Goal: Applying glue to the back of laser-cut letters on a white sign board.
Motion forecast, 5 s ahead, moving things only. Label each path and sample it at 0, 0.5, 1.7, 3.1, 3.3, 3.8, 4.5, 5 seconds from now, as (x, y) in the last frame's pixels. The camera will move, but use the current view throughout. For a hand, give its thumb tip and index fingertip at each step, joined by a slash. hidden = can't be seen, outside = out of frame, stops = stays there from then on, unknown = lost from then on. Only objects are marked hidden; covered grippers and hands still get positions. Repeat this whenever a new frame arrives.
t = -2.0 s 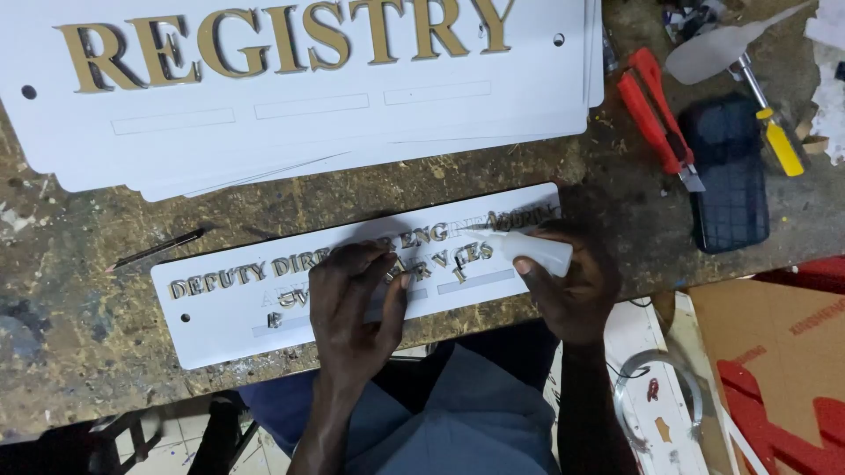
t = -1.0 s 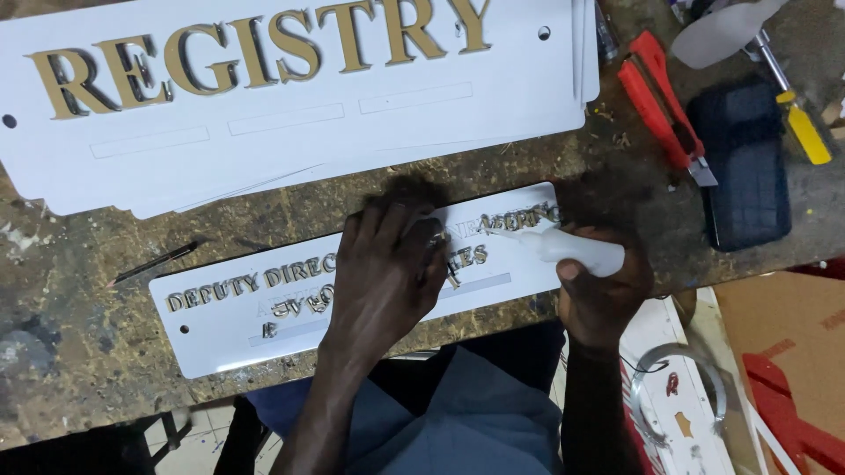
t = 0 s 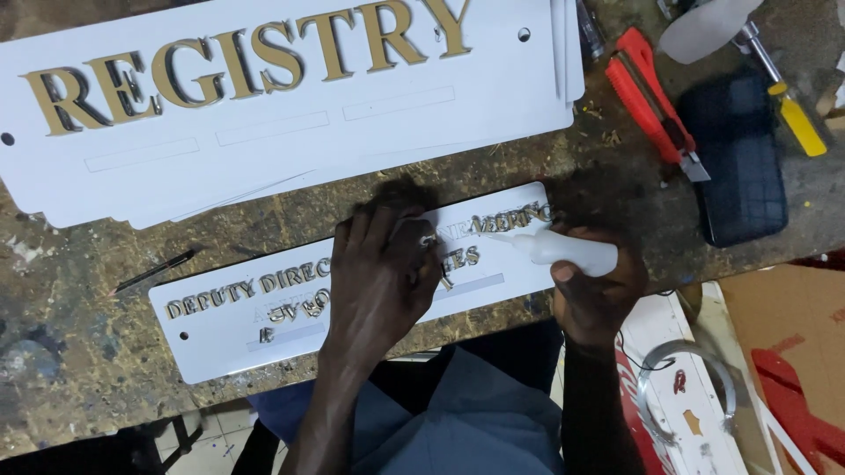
right hand: (557, 268)/(577, 239) (569, 264)/(595, 236) (578, 268)/(595, 241) stops

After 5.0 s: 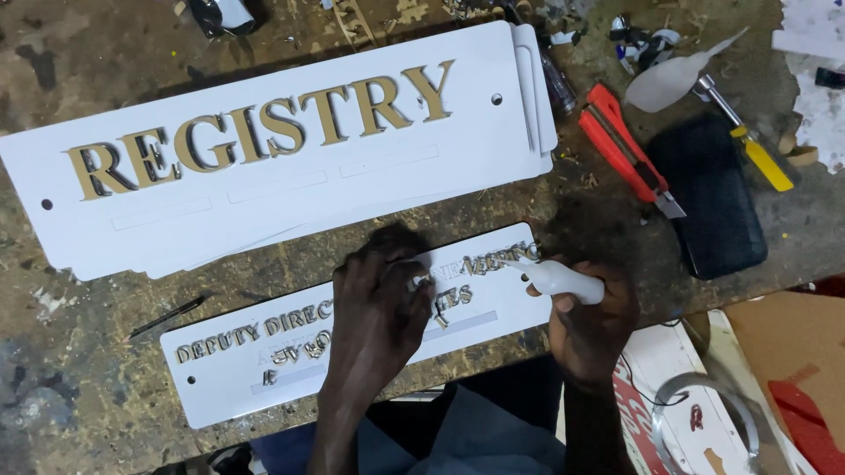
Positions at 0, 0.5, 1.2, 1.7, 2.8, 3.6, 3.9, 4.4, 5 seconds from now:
white glue bottle with thin nozzle: (566, 281) (566, 282) (574, 274) (560, 278) (525, 287) (514, 288) (512, 289) (518, 291) (525, 290)
left hand: (429, 287)/(426, 268) (431, 290)/(427, 262) (335, 315)/(340, 293) (429, 287)/(434, 272) (362, 322)/(356, 305) (371, 305)/(369, 288) stops
right hand: (561, 302)/(580, 274) (561, 304)/(580, 272) (581, 294)/(595, 257) (558, 288)/(573, 262) (511, 305)/(530, 280) (508, 305)/(520, 282) (503, 307)/(519, 285) (509, 304)/(526, 282) (513, 304)/(530, 285)

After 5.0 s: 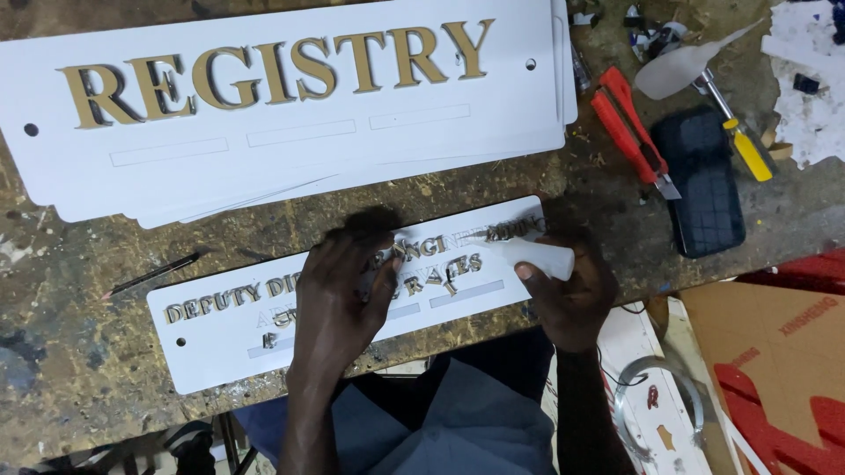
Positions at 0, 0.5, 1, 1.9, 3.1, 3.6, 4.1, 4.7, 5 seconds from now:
white glue bottle with thin nozzle: (540, 257) (537, 254) (534, 257) (571, 254) (582, 254) stops
small gold letter N: (399, 247) (400, 246) (398, 247) (446, 236) stops
left hand: (394, 259)/(395, 243) (396, 259)/(396, 240) (395, 259)/(396, 242) (450, 253)/(446, 241) (455, 251)/(452, 234) stops
right hand: (528, 270)/(544, 253) (524, 267)/(541, 249) (524, 273)/(539, 253) (552, 261)/(569, 239) (564, 267)/(586, 244) (572, 263)/(595, 238) stops

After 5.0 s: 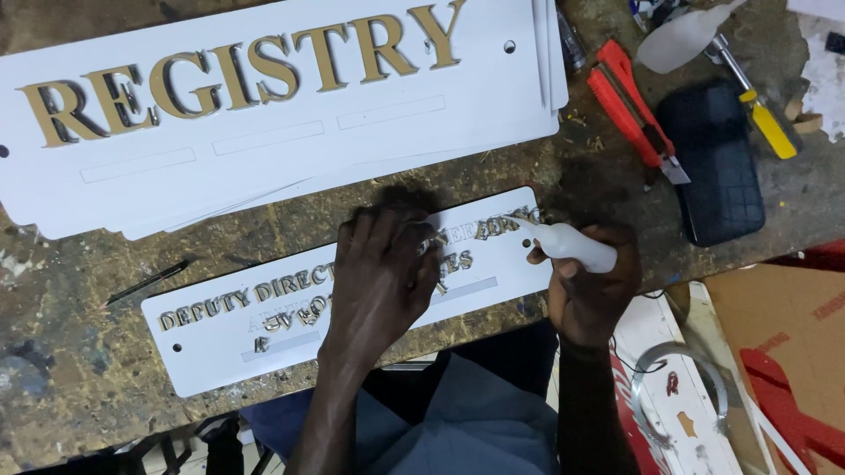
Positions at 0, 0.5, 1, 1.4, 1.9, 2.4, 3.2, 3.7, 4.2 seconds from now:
white glue bottle with thin nozzle: (577, 247) (577, 247) (578, 247) (577, 247) (576, 247) (559, 245) (536, 236) (544, 241) (508, 253)
small gold letter N: (437, 239) (437, 239) (437, 238) (438, 238) (415, 247) stops
left hand: (438, 253)/(432, 234) (438, 254)/(434, 234) (439, 253)/(433, 234) (440, 253)/(436, 231) (376, 284)/(371, 240) (324, 331)/(316, 288) (446, 255)/(448, 234) (423, 246)/(421, 228) (362, 291)/(353, 272)
right hand: (566, 267)/(590, 234) (568, 268)/(589, 233) (568, 264)/(591, 232) (567, 265)/(593, 231) (565, 261)/(588, 232) (547, 262)/(571, 230) (526, 247)/(548, 221) (528, 252)/(543, 226) (497, 266)/(512, 250)

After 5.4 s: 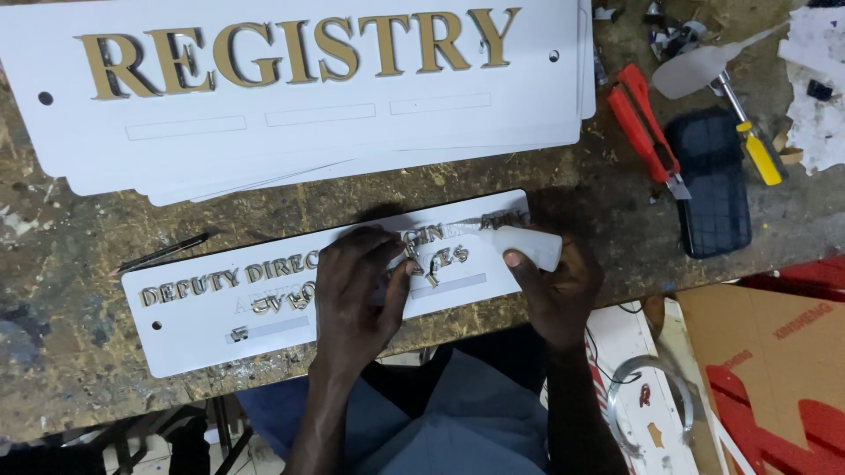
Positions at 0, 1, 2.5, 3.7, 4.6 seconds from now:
white glue bottle with thin nozzle: (528, 245) (538, 251) (573, 243) (585, 245) (588, 245)
small gold letter E: (409, 249) (410, 250) (450, 222) stops
left hand: (410, 264)/(403, 247) (409, 264)/(404, 247) (456, 234)/(453, 217) (456, 240)/(448, 213) (458, 242)/(452, 214)
right hand: (514, 258)/(529, 241) (526, 257)/(539, 245) (559, 251)/(573, 233) (571, 255)/(589, 227) (574, 256)/(588, 231)

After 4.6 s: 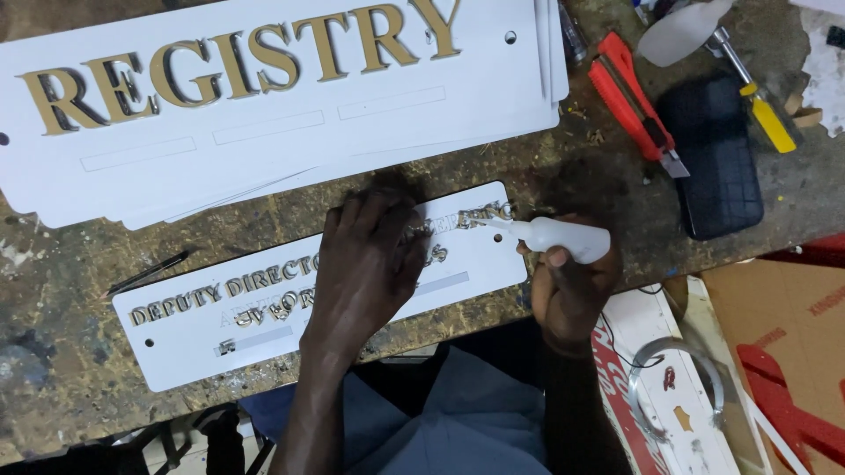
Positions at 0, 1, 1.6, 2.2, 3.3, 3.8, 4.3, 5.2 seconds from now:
white glue bottle with thin nozzle: (569, 239) (569, 239) (570, 239) (570, 239) (549, 239) (528, 237) (545, 233) (556, 234)
small gold letter E: hidden hidden hidden hidden (455, 225) (455, 225) (455, 225) (389, 226)
left hand: (425, 247)/(417, 219) (425, 246)/(417, 220) (424, 246)/(418, 221) (422, 247)/(418, 219) (187, 303)/(195, 298) (447, 336)/(454, 323) (346, 272)/(351, 260) (386, 248)/(379, 222)
right hand: (554, 252)/(569, 224) (554, 253)/(572, 225) (554, 253)/(573, 226) (554, 253)/(571, 225) (535, 252)/(556, 225) (517, 255)/(539, 221) (532, 247)/(562, 219) (540, 247)/(560, 217)

